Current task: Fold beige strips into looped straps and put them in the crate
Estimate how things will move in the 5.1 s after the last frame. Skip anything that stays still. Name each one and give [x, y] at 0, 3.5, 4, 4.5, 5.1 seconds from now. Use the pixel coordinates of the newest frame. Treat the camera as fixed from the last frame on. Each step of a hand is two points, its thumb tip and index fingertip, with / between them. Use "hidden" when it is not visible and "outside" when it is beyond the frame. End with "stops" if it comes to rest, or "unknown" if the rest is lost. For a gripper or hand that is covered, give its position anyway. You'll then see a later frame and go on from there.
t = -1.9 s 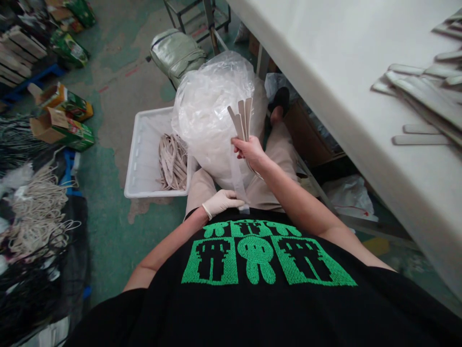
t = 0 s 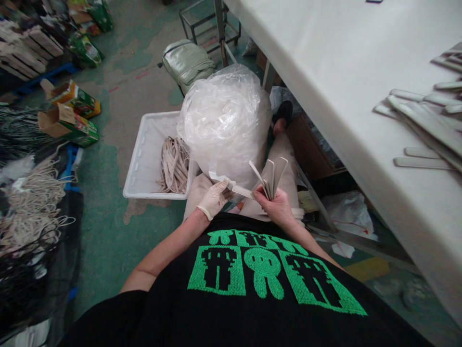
bunch of beige straps: [271, 182] [224, 137] [217, 152] [208, 170] [221, 180]
single beige strap: [243, 192] [167, 250] [155, 144] [184, 180] [193, 181]
clear plastic sleeve: [216, 177] hidden [51, 157] [148, 187] [143, 190]
right hand: [252, 192]/[255, 196] [225, 143]/[225, 144] unknown

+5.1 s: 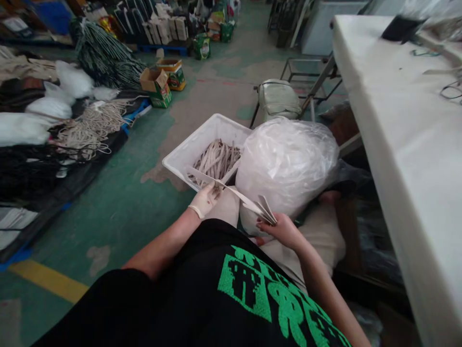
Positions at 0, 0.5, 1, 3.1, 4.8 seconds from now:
bunch of beige straps: [266, 212] [301, 236] [353, 272] [258, 212] [286, 237]
single beige strap: [240, 196] [249, 208] [252, 228] [242, 207] [266, 231]
clear plastic sleeve: [196, 174] [181, 166] [210, 174] [221, 189] [232, 200]
left hand: [214, 182]/[214, 182] [213, 179]/[215, 174] [234, 198]/[231, 199] [239, 197]/[243, 192] [260, 216]/[270, 225]

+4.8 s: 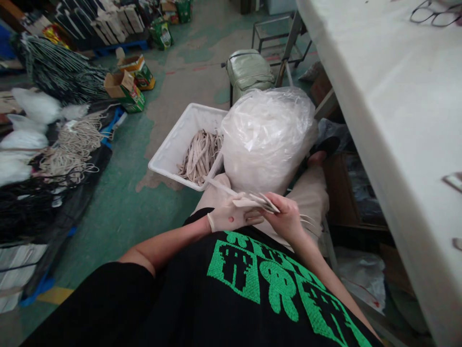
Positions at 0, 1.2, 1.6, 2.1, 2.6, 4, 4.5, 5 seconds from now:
bunch of beige straps: [268, 204] [309, 163] [354, 167] [338, 193] [237, 197] [254, 174] [258, 173] [303, 210]
single beige strap: [245, 203] [284, 202] [295, 191] [223, 198] [200, 161] hidden hidden hidden
clear plastic sleeve: hidden hidden hidden hidden hidden [246, 153] [248, 159] [249, 165]
left hand: [244, 192]/[255, 198] [274, 199]/[278, 191] [279, 209]/[276, 214] [212, 173]/[213, 178] [198, 106]/[197, 112] [244, 198]/[241, 201] unknown
right hand: [256, 205]/[254, 207] [286, 173]/[277, 173] [305, 173]/[296, 175] [310, 193]/[312, 204] [229, 201]/[225, 202] [246, 187]/[248, 190] [249, 184]/[251, 190] [277, 215]/[281, 227]

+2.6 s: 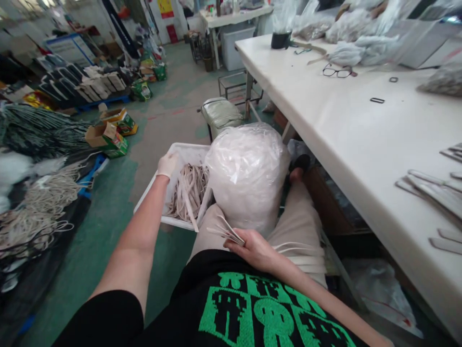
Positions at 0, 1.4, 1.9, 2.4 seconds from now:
bunch of beige straps: [232, 235] [244, 206] [248, 205] [297, 237]
clear plastic sleeve: hidden [232, 187] [235, 192] [237, 198]
left hand: [181, 151]/[180, 155] [240, 233]/[238, 237] unknown
right hand: [225, 243]/[222, 243] [239, 221]/[242, 224] [241, 219]/[244, 223] [275, 248]/[282, 259]

